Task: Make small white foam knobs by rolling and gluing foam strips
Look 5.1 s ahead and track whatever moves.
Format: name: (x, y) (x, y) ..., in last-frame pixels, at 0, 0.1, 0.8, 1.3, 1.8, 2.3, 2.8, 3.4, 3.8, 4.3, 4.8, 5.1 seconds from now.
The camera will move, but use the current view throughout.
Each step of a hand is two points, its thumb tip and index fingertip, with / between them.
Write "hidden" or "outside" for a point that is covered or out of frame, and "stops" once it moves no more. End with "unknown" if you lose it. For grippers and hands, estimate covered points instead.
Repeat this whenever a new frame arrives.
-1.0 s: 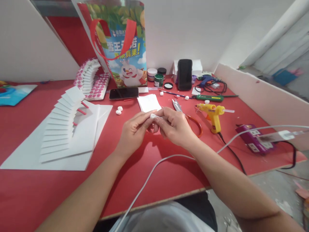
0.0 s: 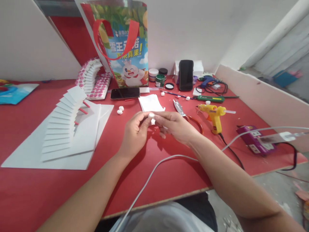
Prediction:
right hand: (152, 116)/(148, 119) (152, 117)/(150, 120) (157, 116)/(156, 124) (157, 108)/(155, 124) (156, 112)/(155, 120) (153, 116)/(157, 122) (155, 119)/(155, 126) stops

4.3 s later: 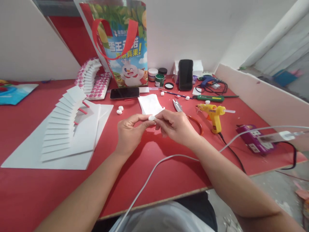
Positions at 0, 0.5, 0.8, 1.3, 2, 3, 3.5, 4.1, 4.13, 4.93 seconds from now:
left hand: (154, 120)/(152, 118) (152, 117)/(155, 112) (153, 119)/(157, 113) (152, 117)/(155, 113) (152, 119)/(155, 109) (153, 118)/(158, 115) (150, 116)/(151, 114) (151, 118)/(152, 117) (151, 118)/(153, 116) (154, 118)/(154, 114)
right hand: (156, 120)/(156, 125) (157, 119)/(156, 124) (156, 118)/(156, 124) (153, 118)/(156, 125) (153, 117)/(156, 124) (155, 121)/(157, 124) (161, 110)/(159, 115) (155, 118)/(158, 117) (153, 119)/(157, 117) (156, 119)/(157, 122)

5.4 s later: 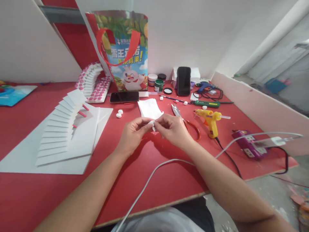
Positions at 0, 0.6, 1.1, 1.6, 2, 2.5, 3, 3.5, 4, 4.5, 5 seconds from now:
white rolled foam strip: (152, 123) (148, 120) (144, 118) (142, 114) (144, 116) stops
yellow hot glue gun: (210, 119) (210, 119) (214, 113) (173, 115) (169, 119) (167, 120) (167, 120) (168, 120) stops
left hand: (155, 122)/(155, 122) (150, 118)/(149, 117) (146, 116)/(145, 116) (143, 113)/(142, 113) (145, 116)/(145, 115) (146, 116)/(145, 115) (146, 117)/(146, 115) (147, 118)/(147, 116) (145, 116)/(145, 115) stops
right hand: (156, 124)/(157, 129) (206, 129)/(217, 136) (204, 117)/(207, 121) (167, 118)/(172, 130) (163, 124)/(170, 134) (162, 125)/(173, 135) stops

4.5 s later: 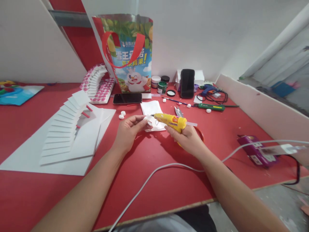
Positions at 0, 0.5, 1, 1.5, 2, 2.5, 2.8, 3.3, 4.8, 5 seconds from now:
white rolled foam strip: (146, 119) (146, 119) (146, 119) (148, 121) (145, 119) (146, 121) (147, 121) (148, 121) (152, 126) (152, 126)
yellow hot glue gun: (173, 122) (173, 123) (182, 118) (214, 118) stops
left hand: (148, 120)/(147, 118) (148, 119)/(147, 117) (148, 119)/(147, 117) (150, 120)/(150, 120) (146, 119)/(146, 119) (150, 121)/(149, 120) (150, 122)/(149, 121) (151, 122)/(150, 121) (155, 125)/(149, 130) (155, 126)/(150, 129)
right hand: (166, 127)/(177, 139) (166, 128)/(176, 138) (174, 121)/(183, 133) (204, 121)/(208, 126) (211, 135)/(218, 122) (157, 125)/(148, 118) (158, 127)/(147, 119) (158, 126)/(147, 117) (158, 131)/(153, 133) (159, 131)/(152, 133)

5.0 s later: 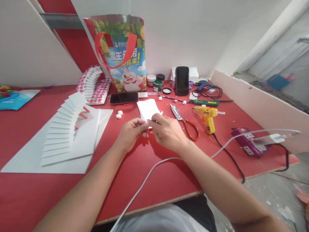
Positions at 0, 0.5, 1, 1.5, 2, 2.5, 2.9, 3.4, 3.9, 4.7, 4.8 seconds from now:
white rolled foam strip: (148, 123) (149, 123) (149, 122) (149, 123) (151, 124) (147, 122) (146, 121) (141, 116) stops
yellow hot glue gun: (207, 115) (207, 115) (207, 115) (207, 115) (207, 115) (207, 115) (207, 112) (168, 116) stops
left hand: (151, 123)/(147, 126) (152, 125)/(151, 121) (151, 125)/(151, 120) (150, 123)/(152, 119) (152, 125)/(155, 120) (149, 121)/(150, 120) (148, 120)/(148, 120) (143, 115)/(141, 116) stops
right hand: (155, 127)/(148, 130) (151, 122)/(148, 120) (149, 123)/(147, 119) (154, 121)/(154, 119) (154, 122)/(154, 126) (204, 127)/(214, 138) (200, 118)/(204, 121) (161, 121)/(167, 130) (161, 124)/(170, 133) stops

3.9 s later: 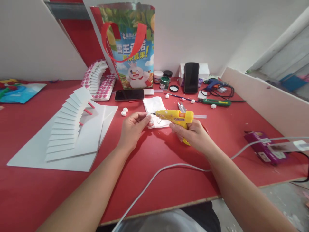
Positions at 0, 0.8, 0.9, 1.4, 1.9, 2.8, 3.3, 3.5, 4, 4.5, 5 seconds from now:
white rolled foam strip: (149, 116) (149, 116) (149, 116) (148, 115) (151, 117) (152, 116) (153, 119) (154, 120) (153, 119) (158, 124) (158, 127)
yellow hot glue gun: (178, 119) (178, 118) (178, 118) (182, 117) (223, 116) stops
left hand: (152, 116)/(150, 116) (152, 115)/(148, 116) (152, 115)/(149, 115) (150, 113)/(149, 114) (152, 116)/(152, 116) (153, 117)/(154, 114) (155, 119)/(156, 118) (156, 120)/(157, 121) (156, 119)/(155, 117) (159, 124)/(161, 121) (163, 126)/(165, 125)
right hand: (170, 124)/(178, 135) (170, 124)/(180, 136) (170, 124)/(179, 135) (174, 122)/(182, 132) (212, 118)/(215, 125) (165, 116)/(153, 108) (166, 123)/(152, 116) (166, 124)/(153, 118) (166, 116)/(165, 116) (160, 116)/(166, 130) (153, 125)/(163, 132)

